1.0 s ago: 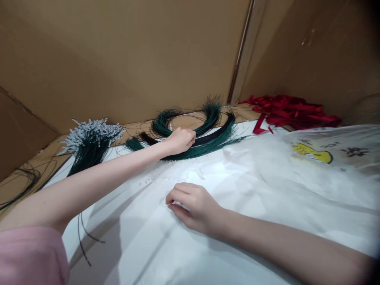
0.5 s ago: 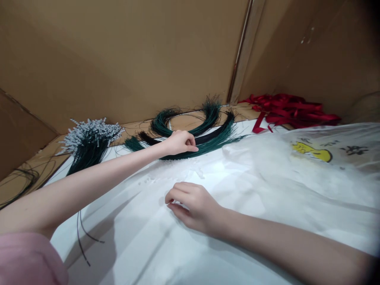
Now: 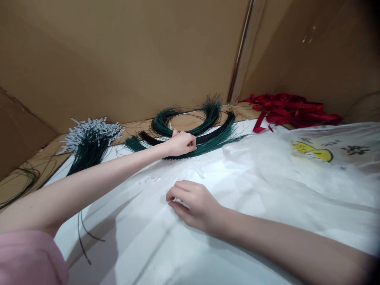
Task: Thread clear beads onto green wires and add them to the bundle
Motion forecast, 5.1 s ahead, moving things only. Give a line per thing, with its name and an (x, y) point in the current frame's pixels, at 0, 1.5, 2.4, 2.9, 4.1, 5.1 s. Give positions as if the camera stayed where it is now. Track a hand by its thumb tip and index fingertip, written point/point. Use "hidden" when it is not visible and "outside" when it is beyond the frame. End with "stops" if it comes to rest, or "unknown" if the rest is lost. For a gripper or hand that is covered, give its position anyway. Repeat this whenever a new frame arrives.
pair of thin green wires: hidden (191, 130) (216, 106) (205, 12) hidden hidden
left hand: (195, 147)/(192, 149) (190, 127)/(189, 131) (166, 151)/(168, 146) (148, 118)/(154, 127) outside/(174, 267) unknown
right hand: (175, 202)/(170, 205) (192, 120)/(190, 124) (248, 55)/(231, 56) unknown

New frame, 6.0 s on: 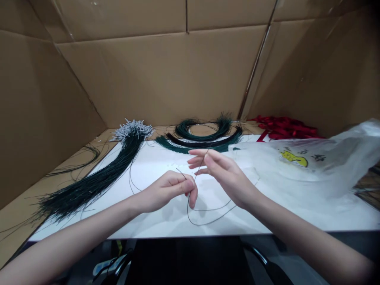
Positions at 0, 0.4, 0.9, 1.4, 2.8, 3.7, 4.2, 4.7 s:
pair of thin green wires: (195, 218) (207, 206) (203, 200) (201, 200) (207, 207) (209, 210) (211, 217) (212, 216)
left hand: (198, 182)/(194, 207) (187, 171)/(189, 167) (186, 167)/(186, 163) (178, 160)/(175, 155) (187, 173)/(186, 161) (188, 175)/(186, 166) (188, 169)/(190, 167) (191, 170)/(192, 171)
right hand: (204, 155)/(191, 155) (193, 167)/(192, 170) (183, 178)/(185, 182) (183, 184)/(186, 185) (183, 183)/(185, 190) (184, 181)/(187, 187) (181, 193)/(188, 193) (184, 189)/(189, 190)

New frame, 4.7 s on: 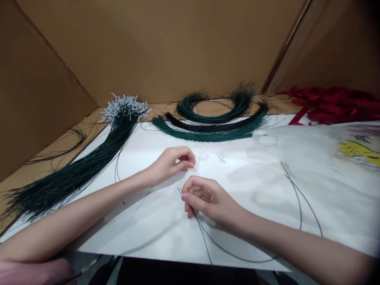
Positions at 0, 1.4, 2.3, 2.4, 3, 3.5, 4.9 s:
pair of thin green wires: (220, 247) (214, 239) (214, 240) (214, 240) (215, 241) (215, 241) (215, 238)
left hand: (192, 164)/(193, 167) (185, 178)/(183, 180) (186, 178)/(184, 181) (186, 179)/(184, 182) (187, 182)/(185, 185) (187, 182)/(185, 185) (178, 166)/(181, 167)
right hand: (179, 197)/(186, 197) (183, 194)/(189, 194) (183, 194)/(190, 194) (183, 195)/(190, 195) (186, 193)/(191, 197) (187, 193)/(190, 197) (185, 187)/(189, 194)

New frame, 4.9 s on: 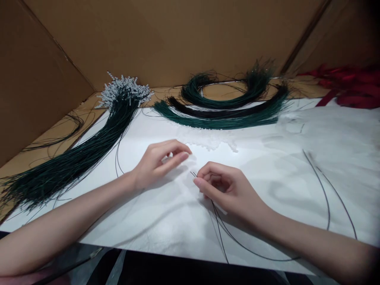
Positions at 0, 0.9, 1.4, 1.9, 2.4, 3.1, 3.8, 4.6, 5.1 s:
left hand: (187, 156)/(189, 157) (181, 147)/(182, 153) (196, 163)/(194, 167) (197, 164)/(195, 169) (198, 162)/(196, 168) (200, 162)/(197, 167) (198, 164)/(196, 168) (198, 165)/(197, 170) (201, 162)/(198, 169)

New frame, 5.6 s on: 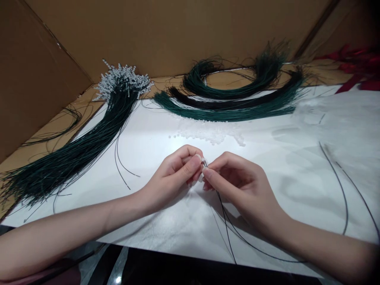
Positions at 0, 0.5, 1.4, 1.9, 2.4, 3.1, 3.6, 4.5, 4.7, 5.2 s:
right hand: (201, 176)/(205, 180) (203, 174)/(207, 182) (204, 176)/(211, 185) (204, 177)/(209, 184) stops

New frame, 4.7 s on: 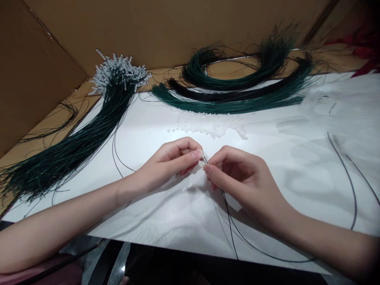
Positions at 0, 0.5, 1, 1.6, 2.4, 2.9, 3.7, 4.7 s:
pair of thin green wires: (243, 237) (243, 237) (243, 237) (244, 236) (244, 231) stops

